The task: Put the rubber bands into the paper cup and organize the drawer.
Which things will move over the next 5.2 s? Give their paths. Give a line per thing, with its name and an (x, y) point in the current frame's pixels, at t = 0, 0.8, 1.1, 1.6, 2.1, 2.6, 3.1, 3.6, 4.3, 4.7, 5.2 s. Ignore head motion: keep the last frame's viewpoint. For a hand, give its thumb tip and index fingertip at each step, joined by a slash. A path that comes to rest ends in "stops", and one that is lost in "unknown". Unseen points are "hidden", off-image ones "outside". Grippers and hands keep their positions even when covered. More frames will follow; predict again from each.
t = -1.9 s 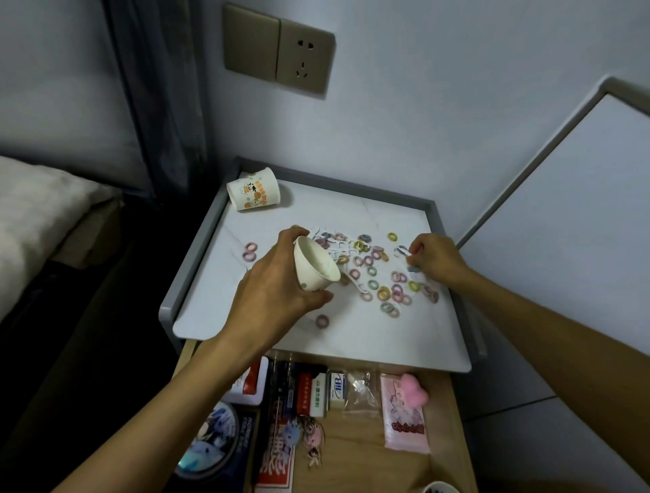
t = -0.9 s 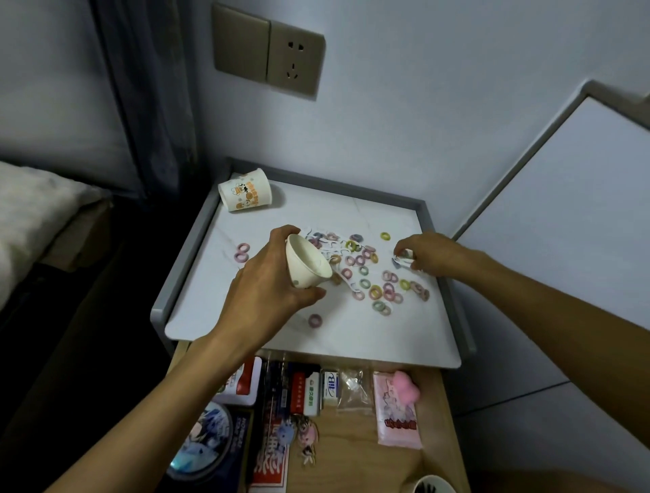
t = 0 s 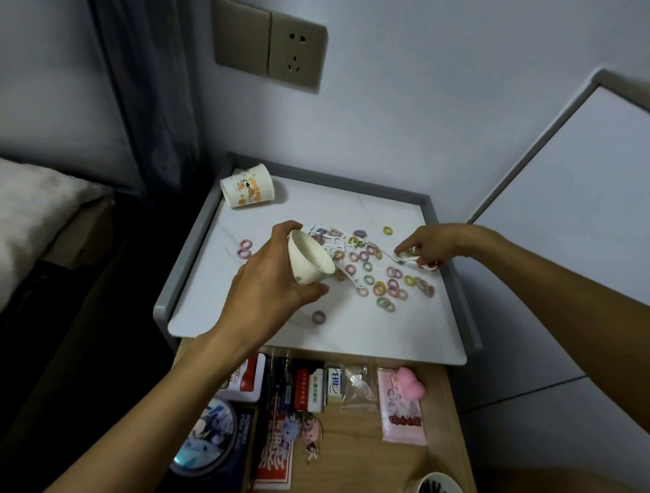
bunch of white floss picks: (412, 259) (399, 232) (383, 234) (386, 231) (390, 227) (327, 252) (318, 258) hidden hidden hidden hidden
bunch of white floss picks: hidden hidden hidden hidden hidden hidden hidden (384, 252) (419, 262) (393, 280) (395, 276)
right hand: (422, 260)/(398, 255) (413, 240)/(390, 223) (375, 241)/(386, 235) (378, 249)/(383, 245) (391, 231)/(393, 234) (317, 264)/(300, 248) (374, 285)/(377, 271) (388, 259)/(386, 254) (427, 275)/(411, 256) (396, 278)/(405, 285) (407, 285)/(406, 282)

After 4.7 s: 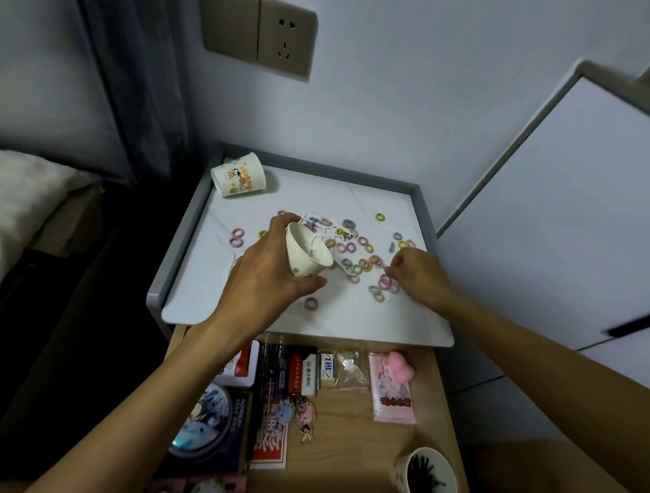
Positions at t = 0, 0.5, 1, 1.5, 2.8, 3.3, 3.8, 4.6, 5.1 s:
white paper cup: (307, 250) (305, 249) (304, 248) (304, 250) (305, 254) (301, 254) (288, 245) (281, 236) (245, 218)
bunch of white floss picks: (384, 267) (386, 263) (388, 260) (373, 265) (331, 225) (302, 224) (292, 240) hidden hidden
bunch of white floss picks: hidden hidden hidden hidden hidden hidden hidden (322, 235) (297, 232)
left hand: (327, 282)/(301, 216) (326, 281)/(299, 215) (326, 280)/(299, 215) (324, 281)/(298, 216) (326, 287)/(301, 219) (323, 283)/(298, 219) (312, 274)/(283, 214) (308, 264)/(274, 207) (274, 242)/(237, 185)
right hand: (387, 265)/(395, 271) (397, 272)/(396, 269) (395, 263)/(401, 273) (381, 272)/(384, 262) (338, 224)/(327, 227) (305, 231)/(294, 231) (312, 231)/(306, 215) (351, 234)/(358, 242) (306, 247)/(314, 232)

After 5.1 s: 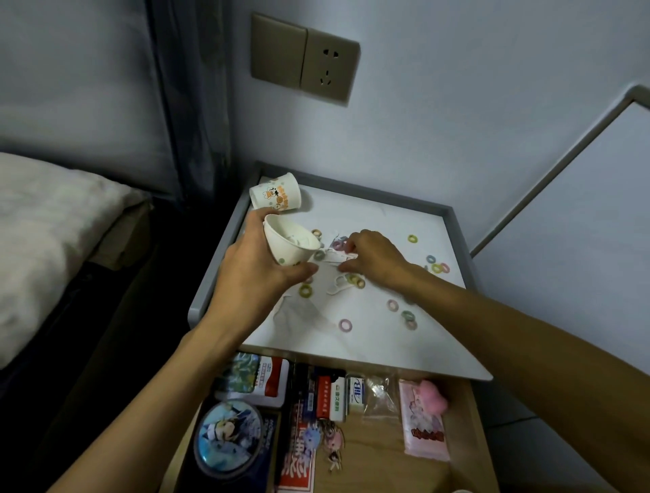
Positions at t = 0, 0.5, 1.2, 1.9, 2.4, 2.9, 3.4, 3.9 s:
bunch of white floss picks: (337, 255) (330, 250) (333, 236) (317, 208) hidden hidden hidden hidden
white floss pick: hidden hidden hidden (354, 246) (354, 246) (379, 244) (384, 248) (371, 249)
left hand: (317, 265)/(284, 209) (316, 265)/(283, 207) (317, 264)/(281, 205) (318, 275)/(284, 214) (326, 275)/(292, 212) stops
right hand: (339, 268)/(347, 253) (346, 265)/(338, 250) (338, 237)/(332, 237) (329, 207)/(317, 205) (356, 220)/(355, 214) (383, 252)/(385, 245) (378, 251)/(387, 246) (372, 250)/(384, 253)

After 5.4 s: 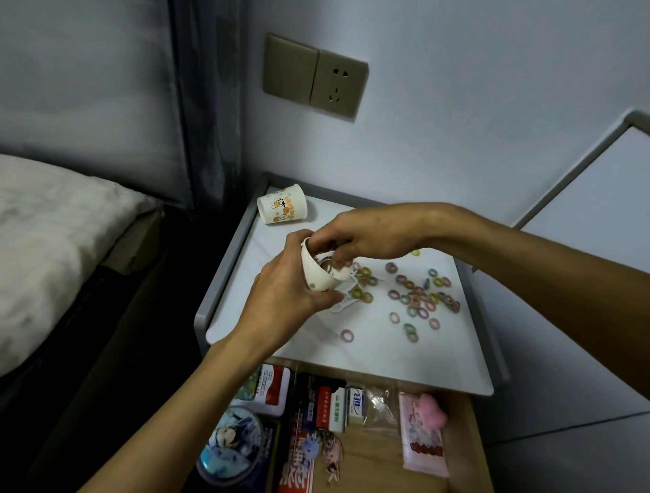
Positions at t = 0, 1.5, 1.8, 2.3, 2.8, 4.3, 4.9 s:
white paper cup: (321, 270) (324, 265) (334, 284) (326, 287) (329, 286) (304, 256) (300, 256)
white floss pick: (331, 261) (349, 239) (351, 231) hidden hidden hidden hidden
left hand: (345, 294)/(320, 233) (348, 294)/(327, 234) (350, 316)/(345, 260) (340, 319)/(339, 255) (341, 318)/(340, 255) (327, 283)/(298, 222) (323, 283)/(294, 221)
right hand: (331, 261)/(306, 265) (344, 223)/(333, 219) (344, 237)/(332, 229) (379, 227)/(369, 228) (347, 229)/(336, 229) (375, 247)/(370, 242) (343, 303)/(344, 292)

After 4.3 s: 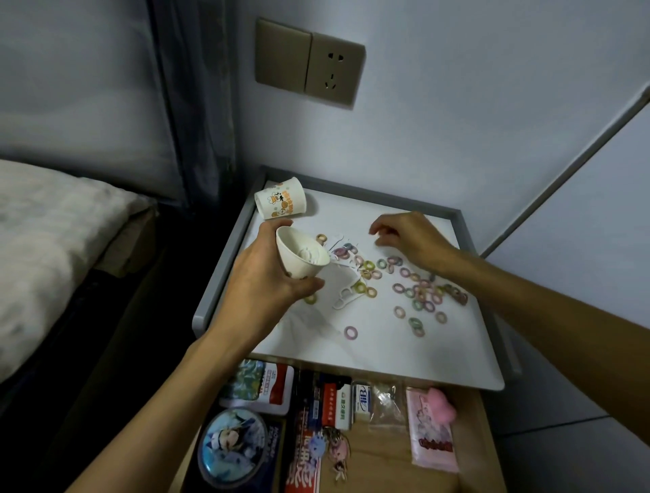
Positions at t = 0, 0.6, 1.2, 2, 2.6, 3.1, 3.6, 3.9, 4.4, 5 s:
white floss pick: (346, 298) (342, 303) (340, 267) hidden hidden hidden hidden hidden hidden hidden
bunch of white floss picks: hidden hidden hidden (344, 263) (368, 253) (388, 256) (387, 256) (384, 255) (382, 243) (390, 254)
right hand: (378, 240)/(372, 235) (346, 299)/(346, 288) (349, 272)/(354, 275) (333, 211)/(326, 209) (363, 251)/(363, 246) (385, 249)/(385, 247) (396, 246)/(394, 248) (382, 256)/(381, 247) (401, 244)/(380, 235) (406, 253)/(375, 240)

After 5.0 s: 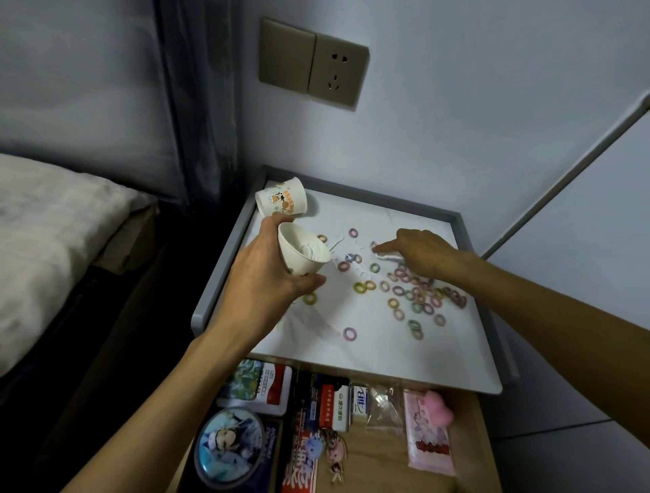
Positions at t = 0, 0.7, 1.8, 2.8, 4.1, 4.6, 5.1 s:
white paper cup: (303, 249) (304, 250) (301, 249) (297, 248) (307, 252) (296, 246) (289, 240)
bunch of white floss picks: (390, 256) (380, 258) (367, 270) (347, 262) (313, 254) hidden hidden
left hand: (328, 279)/(297, 216) (329, 278)/(299, 215) (327, 277)/(295, 215) (322, 276)/(291, 213) (331, 284)/(302, 218) (321, 276)/(291, 214) (317, 269)/(282, 207)
right hand: (406, 255)/(375, 242) (387, 244)/(387, 244) (376, 267)/(380, 268) (355, 268)/(355, 260) (371, 279)/(378, 280) (369, 273)/(373, 273) (373, 277)/(376, 268)

